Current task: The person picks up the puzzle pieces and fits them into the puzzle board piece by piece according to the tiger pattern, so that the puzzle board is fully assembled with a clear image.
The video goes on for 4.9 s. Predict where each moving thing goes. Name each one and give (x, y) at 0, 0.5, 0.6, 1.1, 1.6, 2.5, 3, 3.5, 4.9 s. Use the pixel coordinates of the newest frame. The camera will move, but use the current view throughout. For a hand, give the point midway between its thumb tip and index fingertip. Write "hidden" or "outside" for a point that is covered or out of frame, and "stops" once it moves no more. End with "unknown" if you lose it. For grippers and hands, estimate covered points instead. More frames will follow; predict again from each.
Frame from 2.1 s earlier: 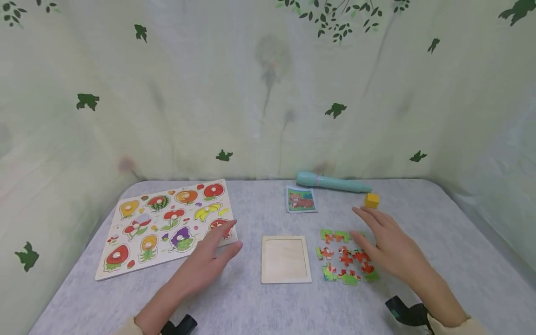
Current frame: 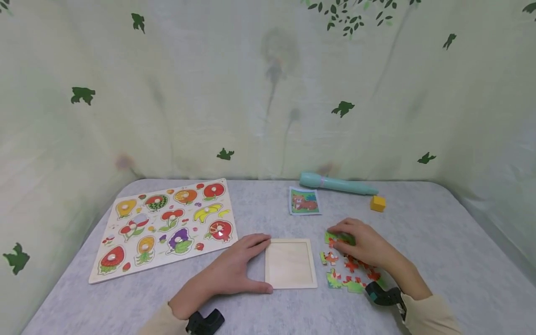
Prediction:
green and orange corner puzzle piece: (330, 239) (330, 238) (329, 239) (329, 237) (327, 234) (309, 230) (303, 236) (292, 242) (278, 248)
right hand: (323, 239) (323, 240) (322, 239) (323, 238) (319, 235) (302, 232) (295, 237) (285, 242) (272, 250)

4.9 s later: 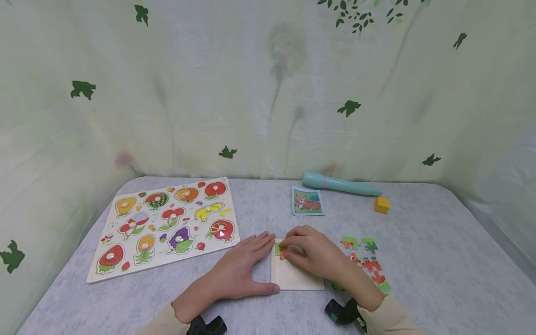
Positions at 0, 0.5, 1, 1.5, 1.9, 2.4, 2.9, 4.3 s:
right hand: (275, 251) (273, 250) (278, 248) (289, 245) (300, 242) (312, 240) (323, 236) (341, 241)

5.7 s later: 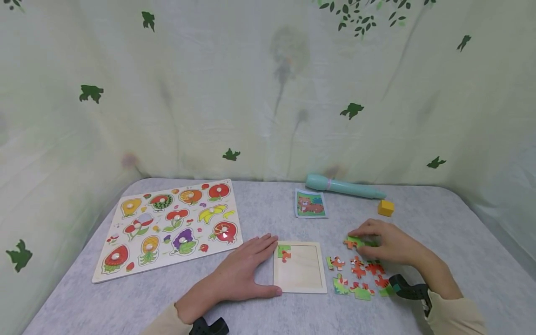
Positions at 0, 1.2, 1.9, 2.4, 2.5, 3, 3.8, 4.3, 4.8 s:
green and orange edge puzzle piece: (353, 243) (342, 238) (329, 238) (319, 241) (317, 241) (308, 244) (299, 249) stops
right hand: (343, 244) (334, 240) (321, 241) (311, 244) (309, 244) (301, 245) (293, 250) (291, 253) (291, 255)

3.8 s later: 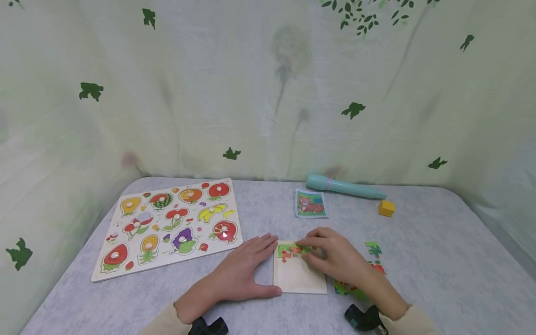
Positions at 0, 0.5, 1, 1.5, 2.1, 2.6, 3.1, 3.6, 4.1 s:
right hand: (293, 250) (291, 253) (291, 255) (291, 255) (290, 255) (290, 255) (293, 253) (299, 248) (309, 245)

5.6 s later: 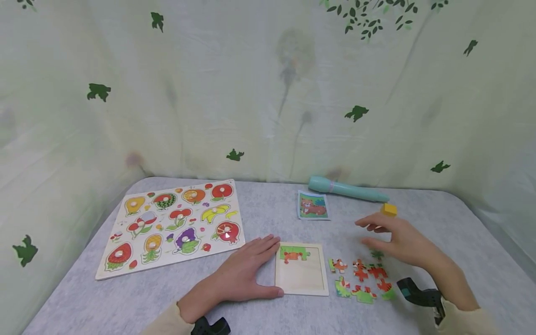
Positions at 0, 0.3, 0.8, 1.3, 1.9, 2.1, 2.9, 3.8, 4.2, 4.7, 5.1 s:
green leafy corner puzzle piece: (377, 253) (377, 253) (377, 253) (377, 253) (376, 250) (375, 250) (375, 250) (370, 244) (364, 244) (359, 244) (352, 243)
right hand: (350, 234) (358, 234) (361, 240) (365, 247) (365, 251) (364, 251) (365, 251) (358, 246) (352, 246) (347, 245) (342, 245)

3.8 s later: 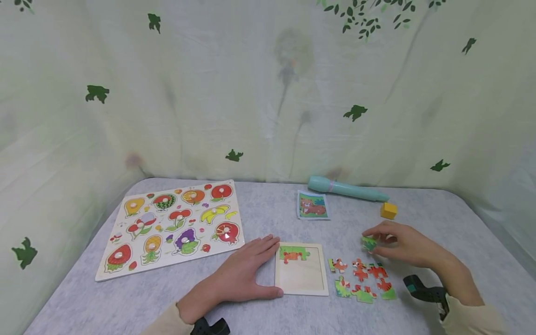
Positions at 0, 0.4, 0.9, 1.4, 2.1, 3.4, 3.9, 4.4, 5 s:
green leafy corner puzzle piece: (369, 244) (363, 243) (358, 243) (351, 243) (338, 244) (319, 249) (314, 253) stops
right hand: (358, 246) (352, 246) (347, 245) (341, 245) (329, 246) (310, 250) (306, 255) stops

